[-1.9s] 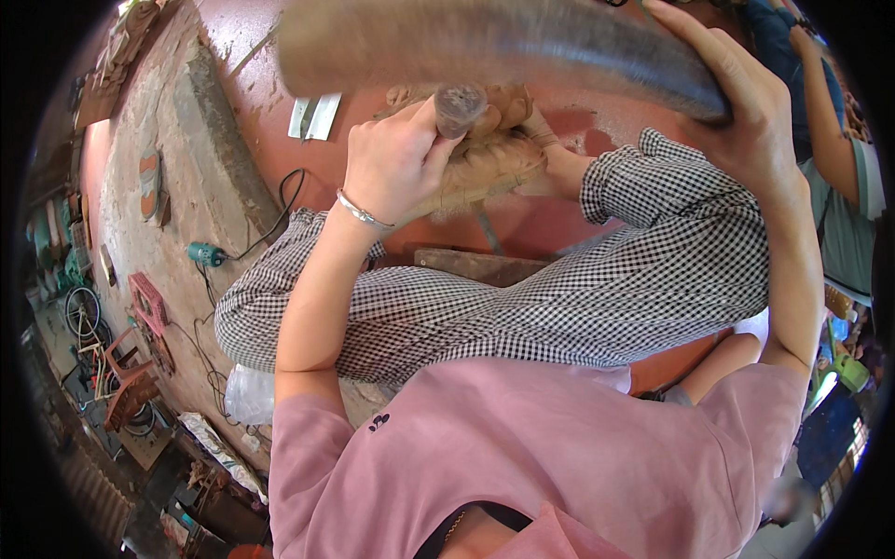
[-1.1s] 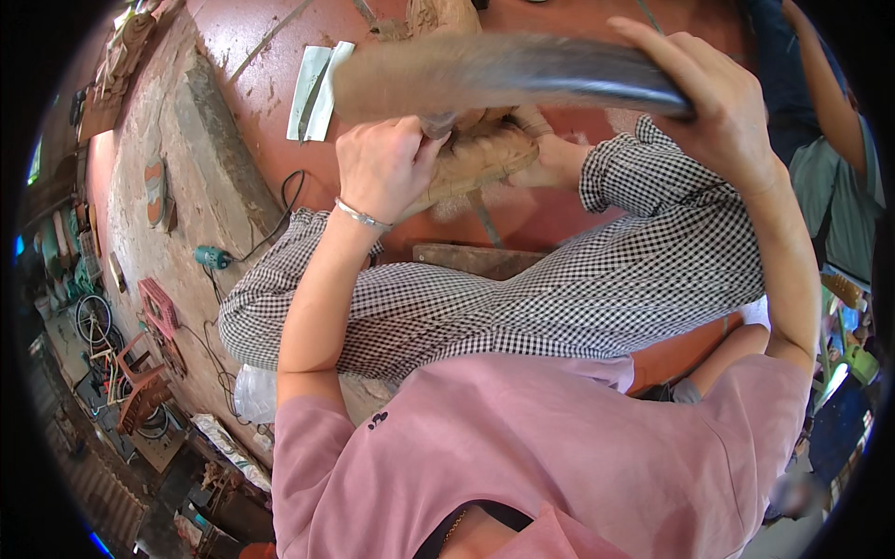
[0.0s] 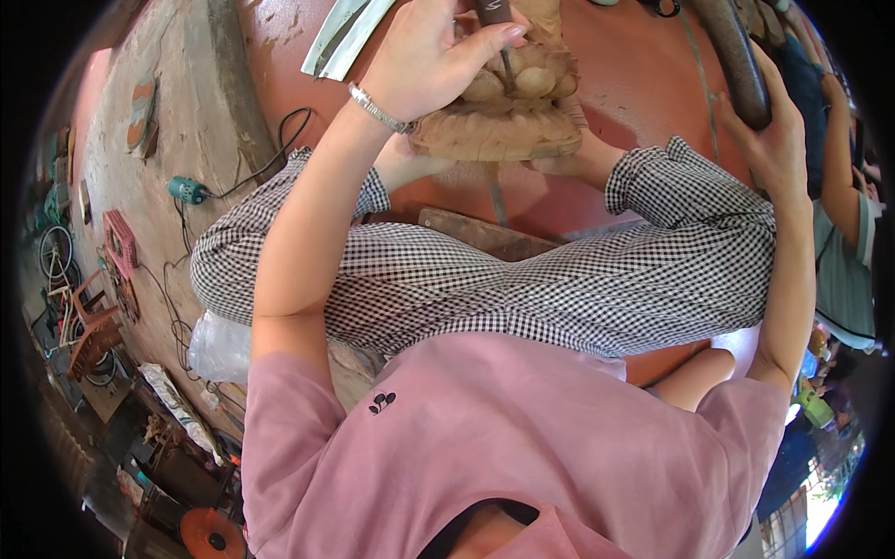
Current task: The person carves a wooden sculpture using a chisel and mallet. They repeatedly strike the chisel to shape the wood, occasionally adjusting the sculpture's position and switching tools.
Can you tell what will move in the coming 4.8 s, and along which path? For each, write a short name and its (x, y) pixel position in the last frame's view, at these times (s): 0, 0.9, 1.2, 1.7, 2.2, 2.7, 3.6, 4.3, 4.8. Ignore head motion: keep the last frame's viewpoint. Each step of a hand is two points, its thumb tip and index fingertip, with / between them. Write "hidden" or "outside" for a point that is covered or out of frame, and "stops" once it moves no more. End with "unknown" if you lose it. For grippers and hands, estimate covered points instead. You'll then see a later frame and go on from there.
wooden-handled chisel: (495, 17) (526, 28) (527, 29) (531, 40) (508, 36) (523, 42) (515, 82) (522, 77) (466, 38)
long wooden mallet: (723, 28) (745, 19) (719, 19) (666, 22) (737, 21) (683, 25) (605, 46) (611, 42) (684, 29)
left hand: (512, 31)/outside (539, 46)/outside (536, 46)/outside (534, 78)/(531, 13) (524, 50)/outside (532, 65)/(537, 1) (494, 106)/(508, 76) (529, 101)/(526, 69) (506, 67)/(477, 44)
right hand: (728, 94)/(742, 41) (734, 84)/(749, 34) (744, 83)/(744, 21) (734, 97)/(728, 30) (741, 86)/(755, 31) (745, 95)/(739, 24) (736, 114)/(719, 38) (734, 117)/(708, 37) (722, 113)/(732, 26)

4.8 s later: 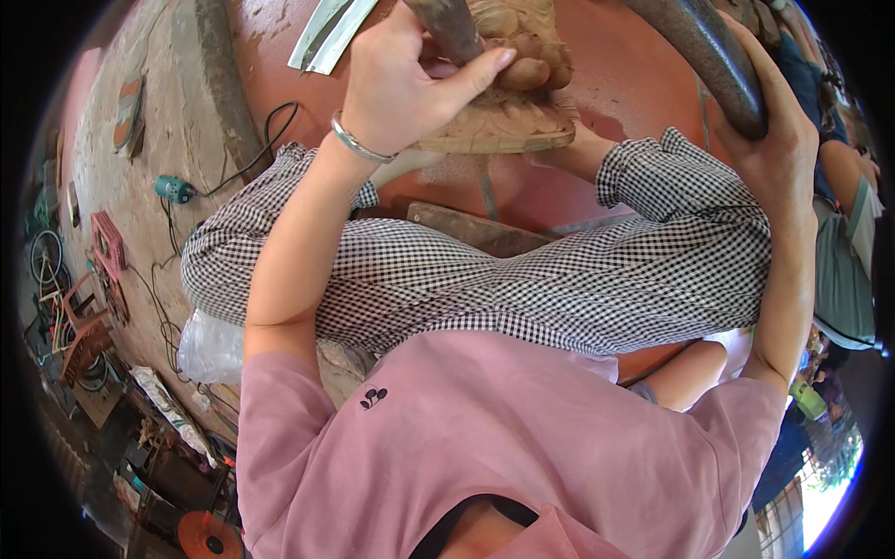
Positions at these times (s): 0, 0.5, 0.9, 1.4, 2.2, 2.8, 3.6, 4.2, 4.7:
wooden-handled chisel: (453, 28) (493, 41) (508, 47) outside (529, 116) (467, 3) outside (362, 51) (373, 82)
long wooden mallet: (680, 20) (658, 34) (624, 26) (638, 37) (656, 52) (662, 40) (655, 60) (687, 103) (683, 138)
left hand: (495, 57)/(464, 34) (529, 78)/(510, 46) (528, 72)/(497, 47) (482, 33)/(467, 21) (519, 142)/(493, 118) (482, 29)/(467, 18) (461, 23)/(430, 1) (393, 28)/(404, 34) (440, 56)/(419, 55)
right hand: (718, 105)/(730, 18) (723, 112)/(724, 37) (727, 112)/(706, 23) (720, 105)/(707, 20) (715, 115)/(696, 40) (713, 108)/(696, 44) (714, 125)/(692, 59) (760, 154)/(729, 89) (743, 175)/(710, 113)

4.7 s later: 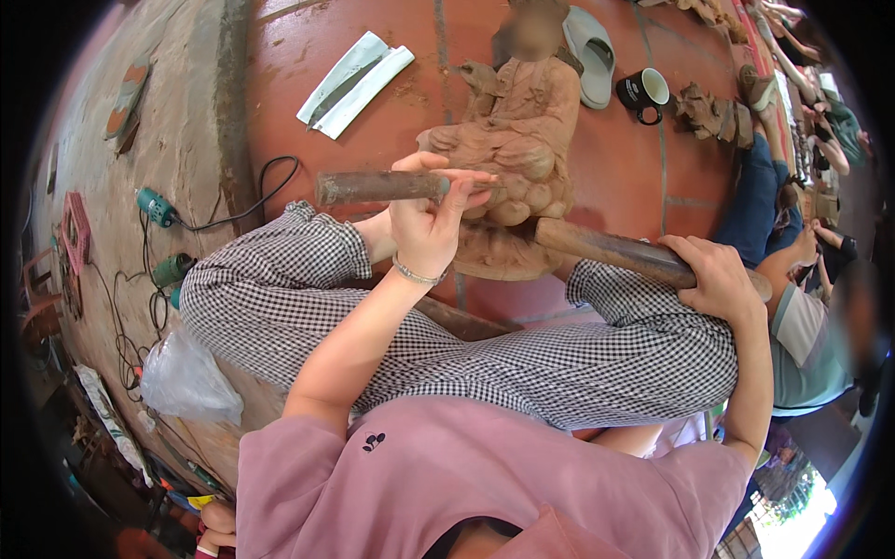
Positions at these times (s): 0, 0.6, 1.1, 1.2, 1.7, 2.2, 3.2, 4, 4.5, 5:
wooden-handled chisel: (399, 186) (384, 180) (434, 137) (440, 130) (440, 127) (448, 123) (383, 115) (400, 131) (406, 129) (421, 129)
long wooden mallet: (640, 257) (630, 243) (662, 122) (663, 115) (608, 64) (497, 72) (622, 67) hidden hidden hidden
left hand: (463, 177)/(443, 168) (455, 183)/(421, 160) (484, 182)/(466, 151) (486, 177)/(469, 147) (491, 178)/(469, 148) (495, 178)/(474, 149) (446, 150)/(431, 129) (452, 165)/(436, 143) (456, 173)/(443, 145) (467, 178)/(456, 155)
right hand: (686, 288)/(668, 239) (691, 282)/(673, 230) (692, 225)/(688, 168) (691, 207)/(688, 145) (625, 91)/(573, 10) (619, 74)/(578, 40) (701, 160)/(673, 61) (645, 70)/(616, 18) (554, 79)/(507, 20) (582, 64)/outside

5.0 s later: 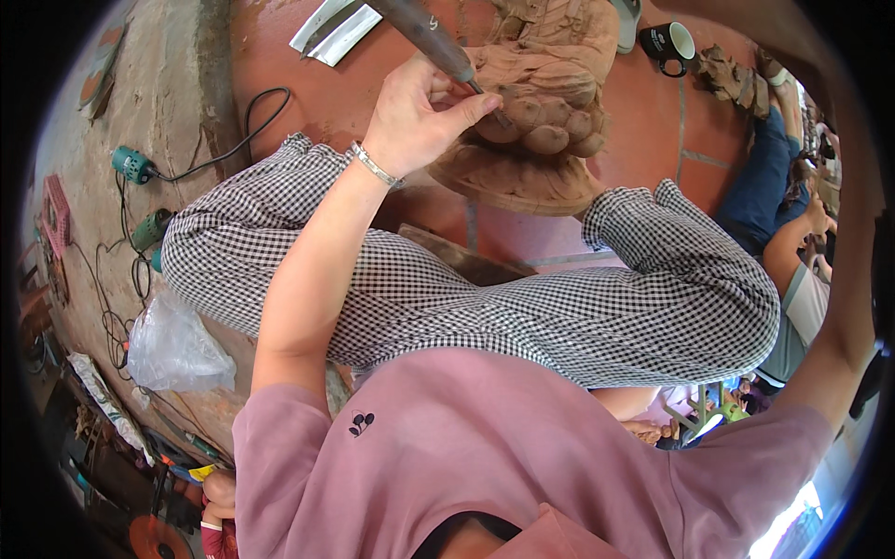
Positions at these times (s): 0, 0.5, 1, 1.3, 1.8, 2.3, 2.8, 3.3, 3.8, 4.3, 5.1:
wooden-handled chisel: (439, 46) (447, 41) (470, 44) (476, 45) (492, 59) (473, 69) (463, 72) (500, 89) (499, 67) (512, 91) (516, 99)
long wooden mallet: hidden (699, 15) (702, 23) (669, 24) (655, 47) (651, 55) (698, 61) (630, 71) (653, 52) (637, 66) (637, 65)
left hand: (491, 100)/(477, 76) (492, 103)/(472, 70) (505, 108)/(492, 74) (506, 110)/(493, 80) (505, 118)/(494, 92) (506, 121)/(493, 98) (488, 123)/(480, 113) (504, 121)/(490, 104) (508, 123)/(501, 104) (510, 129)/(507, 108) (510, 127)/(508, 110)
right hand: outside (714, 48)/outside (755, 105)/(724, 9) (756, 126)/(736, 30) (767, 163)/(762, 75) (750, 171)/(745, 85) (752, 164)/(763, 89) (747, 164)/(752, 91) (739, 167)/(757, 98) (739, 167)/(750, 99) (741, 170)/(752, 107)

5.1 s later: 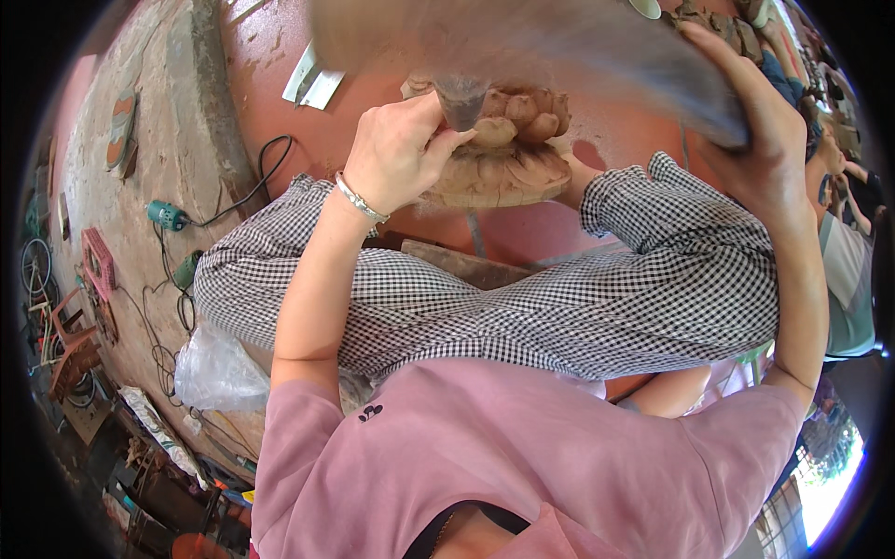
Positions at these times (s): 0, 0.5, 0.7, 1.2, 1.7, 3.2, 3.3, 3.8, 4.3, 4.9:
wooden-handled chisel: (461, 105) (467, 96) (444, 110) (422, 122) (400, 133) hidden hidden hidden (424, 123) (350, 107)
long wooden mallet: (559, 35) (608, 29) (560, 62) (554, 128) (593, 39) (535, 155) (519, 113) (547, 152) (574, 172) (651, 145)
left hand: (463, 131)/(456, 116) (466, 133)/(456, 119) (457, 131)/(443, 123) (447, 148)/(455, 126) (455, 140)/(440, 137) (457, 155)/(461, 132) (457, 155)/(454, 141) (457, 152)/(466, 124) (462, 150)/(451, 139) (407, 97)/(404, 99)
right hand: (714, 112)/(688, 31) (702, 99)/(684, 12) (715, 113)/(685, 38) (682, 129)/(658, 53) (684, 120)/(684, 27) (675, 126)/(637, 63) (662, 121)/(650, 39) (674, 122)/(633, 63) (692, 140)/(655, 85) (726, 153)/(685, 61)

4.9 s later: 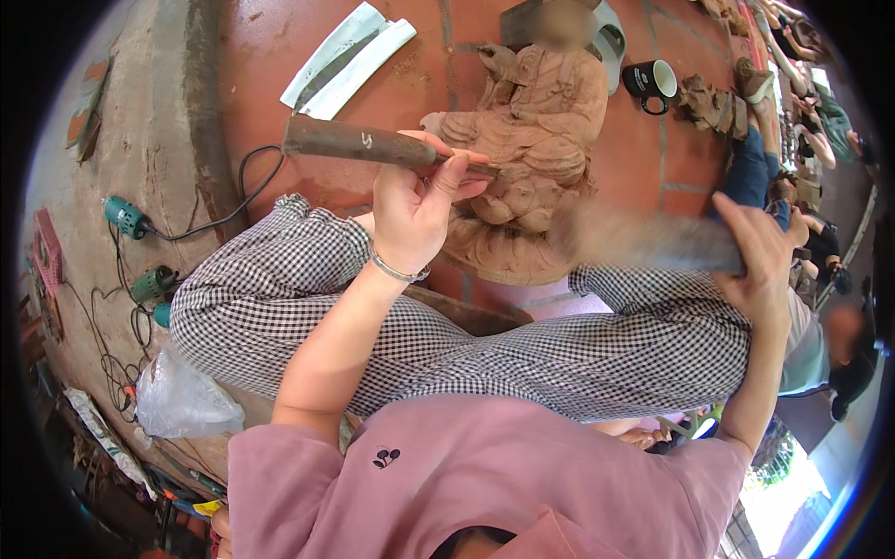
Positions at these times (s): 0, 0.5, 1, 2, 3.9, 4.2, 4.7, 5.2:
wooden-handled chisel: (389, 148) (393, 148) (372, 134) (417, 151) (467, 135) (485, 123) (489, 120) (517, 121)
long wooden mallet: (664, 243) (725, 150) (720, 144) (698, 138) (553, 72) (659, 150) (645, 137) (744, 60)
left hand: (459, 155)/(451, 152) (462, 172)/(452, 167) (448, 156)/(432, 138) (490, 201)/(479, 179) (528, 186)/(514, 165) (531, 182)/(516, 161) (528, 181)/(515, 158) (551, 188)/(533, 166)
right hand: (719, 256)/(718, 191) (728, 229)/(740, 167) (725, 233)/(730, 168) (720, 231)/(723, 169) (736, 195)/(748, 145) (761, 219)/(767, 181) (754, 214)/(759, 167) (760, 219)/(774, 148)

